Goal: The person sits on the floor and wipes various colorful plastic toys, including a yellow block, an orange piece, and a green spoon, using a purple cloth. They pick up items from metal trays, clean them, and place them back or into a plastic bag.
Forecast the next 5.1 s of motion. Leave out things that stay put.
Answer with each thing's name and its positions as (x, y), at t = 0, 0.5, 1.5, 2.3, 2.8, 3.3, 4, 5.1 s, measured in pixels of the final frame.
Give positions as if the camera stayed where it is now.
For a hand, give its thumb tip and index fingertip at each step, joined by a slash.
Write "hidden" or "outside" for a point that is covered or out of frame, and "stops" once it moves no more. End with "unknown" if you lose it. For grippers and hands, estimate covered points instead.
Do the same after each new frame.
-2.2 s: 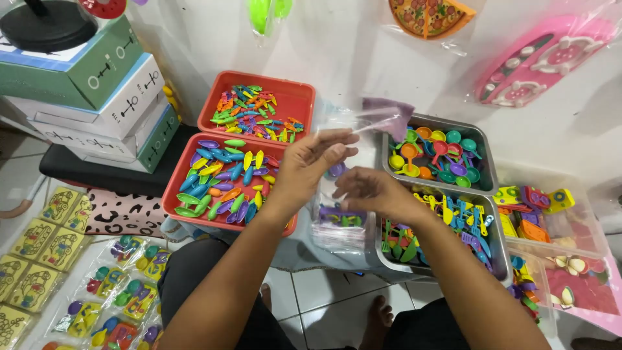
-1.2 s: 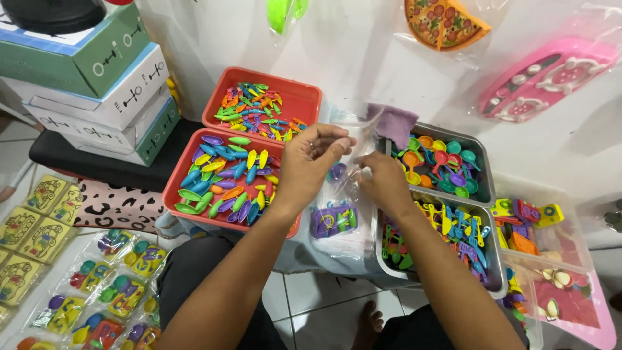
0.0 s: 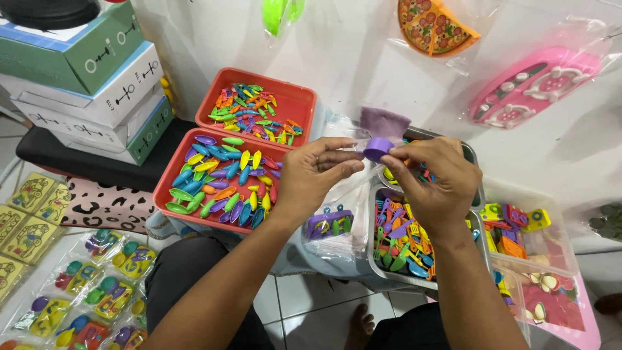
clear plastic bag with purple toy stove and utensils: (340, 194) (336, 193) (338, 198) (340, 195) (339, 189) (369, 168) (341, 144) (350, 168)
purple toy pot: (377, 149) (370, 150) (362, 159) (350, 175) (338, 201) (367, 170) (324, 137) (347, 162)
teal toy frying pan: (332, 174) (332, 174) (332, 174) (332, 174) (332, 174) hidden hidden (535, 95)
left hand: (360, 168)/(355, 142) (362, 168)/(356, 142) (370, 175)/(366, 144) (350, 152)/(356, 147) (345, 143)/(352, 124) (359, 182)/(361, 163) (344, 158)/(334, 130) (351, 183)/(352, 161)
right hand: (382, 152)/(392, 148) (379, 155)/(388, 151) (374, 166)/(379, 158) (365, 185)/(370, 146) (345, 209)/(339, 191) (393, 175)/(397, 135) (380, 159)/(379, 144) (532, 120)/(542, 109)

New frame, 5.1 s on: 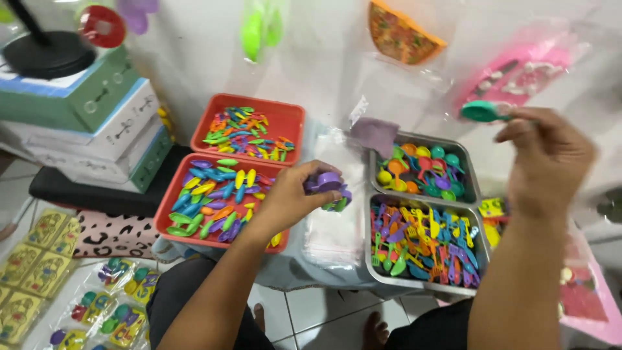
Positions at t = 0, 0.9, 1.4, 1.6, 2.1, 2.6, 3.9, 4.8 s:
clear plastic bag with purple toy stove and utensils: (335, 185) (356, 188) (354, 184) (352, 189) (363, 195) (362, 193) (358, 191) (385, 210)
purple toy pot: (328, 181) (343, 190) (341, 179) (344, 190) (353, 191) (354, 195) (350, 189) (373, 208)
teal toy frying pan: (482, 112) (377, 178) (361, 175) (365, 189) (374, 199) (376, 199) (370, 197) (400, 203)
left hand: (337, 200)/(337, 178) (349, 206)/(350, 188) (353, 199)/(352, 174) (354, 210)/(355, 183) (359, 199)/(360, 180) (347, 177)/(355, 171) (344, 173)/(340, 162) (374, 231)/(371, 199)
right hand: (511, 123)/(519, 112) (440, 139)/(447, 116) (369, 172)/(370, 160) (368, 189)/(371, 169) (377, 186)/(377, 178) (381, 184)/(378, 177) (385, 185)/(388, 178) (406, 171)/(409, 174)

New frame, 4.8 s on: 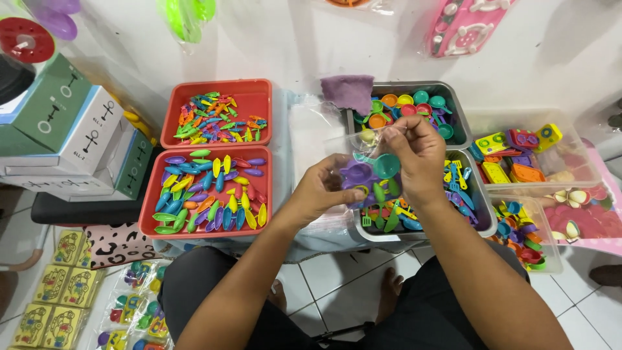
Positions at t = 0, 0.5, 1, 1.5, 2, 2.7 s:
clear plastic bag with purple toy stove and utensils: (371, 175) (348, 154) (337, 144) (338, 152) (342, 161) (233, 221)
purple toy pot: (358, 175) (335, 149) (322, 135) (326, 146) (330, 159) (221, 227)
teal toy frying pan: (386, 165) (361, 140) (350, 130) (355, 142) (355, 149) (239, 212)
left hand: (362, 199)/(356, 165) (349, 173)/(343, 157) (336, 158)/(329, 155) (331, 154)/(326, 132) (305, 141)/(315, 144) (231, 253)/(234, 230)
right hand: (387, 129)/(392, 132) (362, 150)/(366, 128) (416, 113)/(362, 152) (352, 186)/(348, 160) (352, 191)/(359, 179) (370, 238)/(360, 190)

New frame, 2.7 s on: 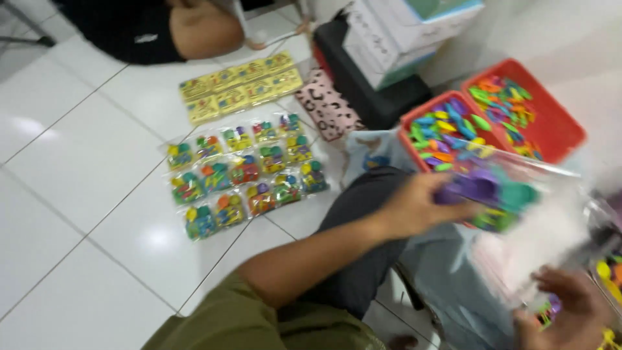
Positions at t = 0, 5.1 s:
right hand: (518, 309)/(565, 274) outside

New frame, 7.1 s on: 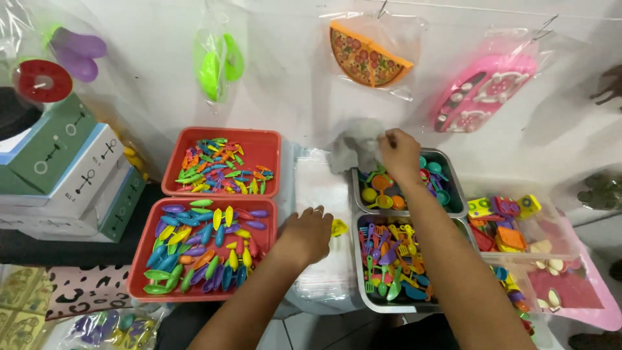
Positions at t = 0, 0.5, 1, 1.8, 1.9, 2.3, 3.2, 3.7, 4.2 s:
yellow toy stove with green burners: (336, 227) (334, 203) (335, 199) (317, 217) (317, 216) (318, 212) (321, 201) (327, 204) (323, 206)
purple cloth: (357, 146) (350, 155) (379, 148) (348, 214) (350, 209) (343, 212) (334, 218) (338, 228) (336, 233)
left hand: (317, 239)/(327, 219) (318, 216)/(325, 197) (320, 213)/(327, 193) (304, 198)/(337, 189) (303, 199)/(340, 184) (317, 198)/(349, 209) (295, 189)/(333, 176) (302, 195)/(337, 181) (295, 195)/(334, 185)
right hand: (381, 136)/(382, 138) (350, 171)/(353, 156) (394, 142)/(397, 143) (343, 246)/(334, 209) (340, 250)/(329, 212) (348, 245)/(331, 211) (338, 248)/(327, 213) (334, 239)/(332, 220) (332, 247)/(328, 231)

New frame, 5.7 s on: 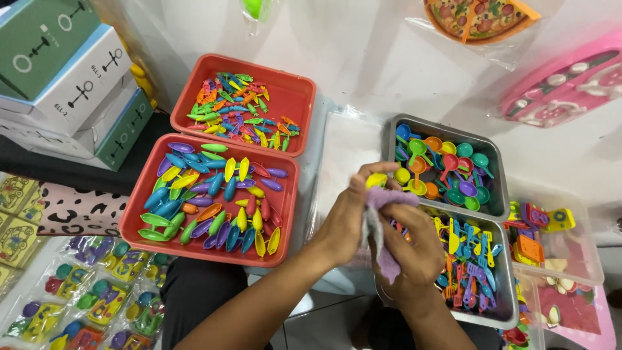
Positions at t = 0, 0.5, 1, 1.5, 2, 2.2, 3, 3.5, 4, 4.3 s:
yellow toy stove with green burners: (376, 185) (359, 181) (345, 178) (356, 177) (374, 205) (363, 202) (334, 174) (350, 192) (364, 207) (349, 171)
purple cloth: (386, 226) (418, 198) (368, 204) (369, 215) (405, 186) (391, 186) (360, 229) (404, 212) (392, 188) (370, 201)
left hand: (349, 180)/(397, 167) (393, 189)/(402, 210) (317, 147)/(360, 146) (320, 162)/(371, 164) (392, 183)/(398, 173) (359, 164)/(378, 149) (297, 151)/(334, 146) (398, 211)/(415, 197) (361, 169)/(379, 183) (327, 140)/(360, 131)
right hand: (367, 230)/(371, 219) (403, 196)/(408, 191) (364, 213)/(359, 207) (357, 233)/(357, 213) (403, 191)/(399, 190) (390, 197)/(385, 189) (351, 238)/(352, 222) (392, 215)/(403, 199) (401, 202)/(391, 200) (382, 216)/(369, 208)

